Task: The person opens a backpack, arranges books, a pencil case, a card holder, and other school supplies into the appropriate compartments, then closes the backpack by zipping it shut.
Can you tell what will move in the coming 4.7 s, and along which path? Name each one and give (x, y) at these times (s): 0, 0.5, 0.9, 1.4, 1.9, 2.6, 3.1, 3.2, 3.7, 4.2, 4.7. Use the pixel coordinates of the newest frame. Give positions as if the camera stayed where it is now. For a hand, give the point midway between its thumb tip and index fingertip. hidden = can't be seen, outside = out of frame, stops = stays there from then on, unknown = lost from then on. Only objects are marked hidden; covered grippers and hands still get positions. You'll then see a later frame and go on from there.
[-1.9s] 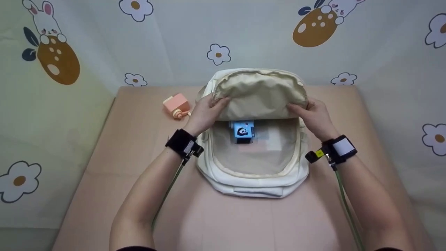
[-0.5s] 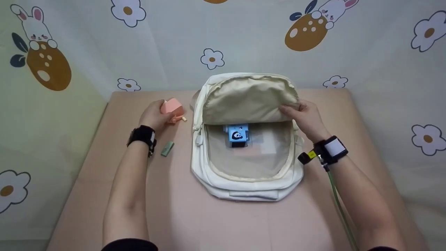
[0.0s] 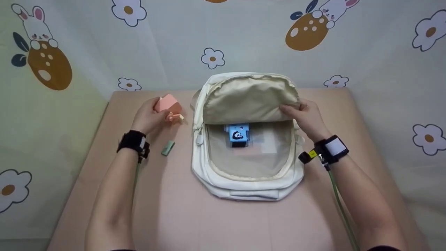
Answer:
pink hand-crank pencil sharpener: (169, 107) (180, 127) (253, 154) (278, 146) (274, 140) (276, 132) (272, 136) (272, 136) (272, 136) hidden hidden
left hand: (161, 107) (173, 126) (248, 150) (271, 142) (267, 137) (263, 136) (265, 122) (250, 111) (244, 136) (249, 172) (241, 181)
right hand: (281, 112) (278, 109) (278, 109) (278, 108) (278, 107) (278, 108) (279, 111) (280, 112) (288, 126) (289, 162) (277, 176)

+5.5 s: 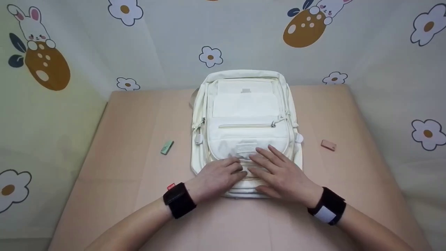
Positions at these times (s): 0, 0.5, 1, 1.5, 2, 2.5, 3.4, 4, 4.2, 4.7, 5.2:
left hand: (237, 177) (213, 148) (199, 124) (199, 123) (198, 128) (201, 143) (201, 143) (200, 145) (199, 147) (201, 164) (201, 167)
right hand: (251, 180) (231, 174) (219, 162) unknown

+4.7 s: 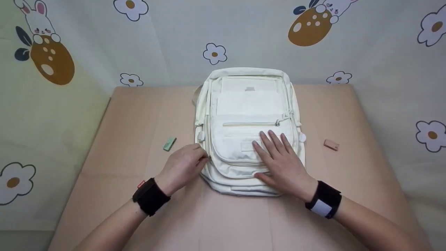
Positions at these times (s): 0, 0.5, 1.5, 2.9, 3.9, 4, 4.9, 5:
left hand: (204, 161) (203, 164) (203, 167) (218, 182) (246, 183) (246, 184) (220, 170) (220, 169)
right hand: (252, 160) (254, 160) (271, 175) (287, 171) (285, 171) stops

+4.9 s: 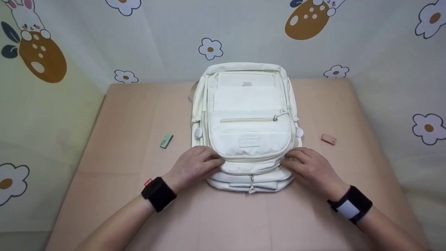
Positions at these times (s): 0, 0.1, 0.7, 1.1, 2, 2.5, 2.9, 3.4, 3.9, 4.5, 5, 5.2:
left hand: (218, 167) (218, 166) (218, 166) (218, 166) (232, 173) (240, 173) (240, 172) (240, 173) (258, 174) (264, 169) stops
right hand: (282, 166) (281, 167) (251, 185) (255, 178) (274, 175) (273, 175) (276, 175) (292, 166) (293, 167) (294, 166) (301, 149) (299, 147)

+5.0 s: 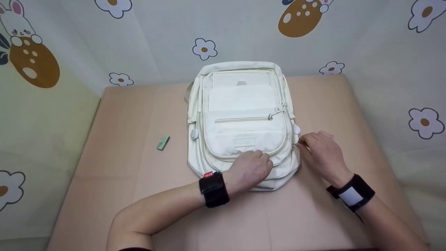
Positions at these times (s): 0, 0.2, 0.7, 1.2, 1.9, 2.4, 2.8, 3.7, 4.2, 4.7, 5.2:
left hand: (260, 168) (259, 168) (276, 165) (279, 161) (277, 163) (277, 163) (277, 163) (276, 163) (276, 167) (273, 142) (271, 138)
right hand: (297, 147) (295, 145) (297, 146) (296, 146) (293, 123) (292, 124) (292, 115) (289, 106) (289, 107) (294, 105) (280, 107)

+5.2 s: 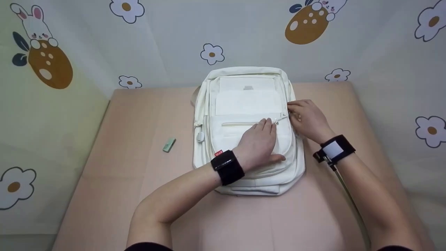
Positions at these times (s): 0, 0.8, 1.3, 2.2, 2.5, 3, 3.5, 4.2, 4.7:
right hand: (285, 113) (288, 123) (289, 122) (295, 135) (294, 134) (295, 135) (295, 147) (293, 149) (294, 151)

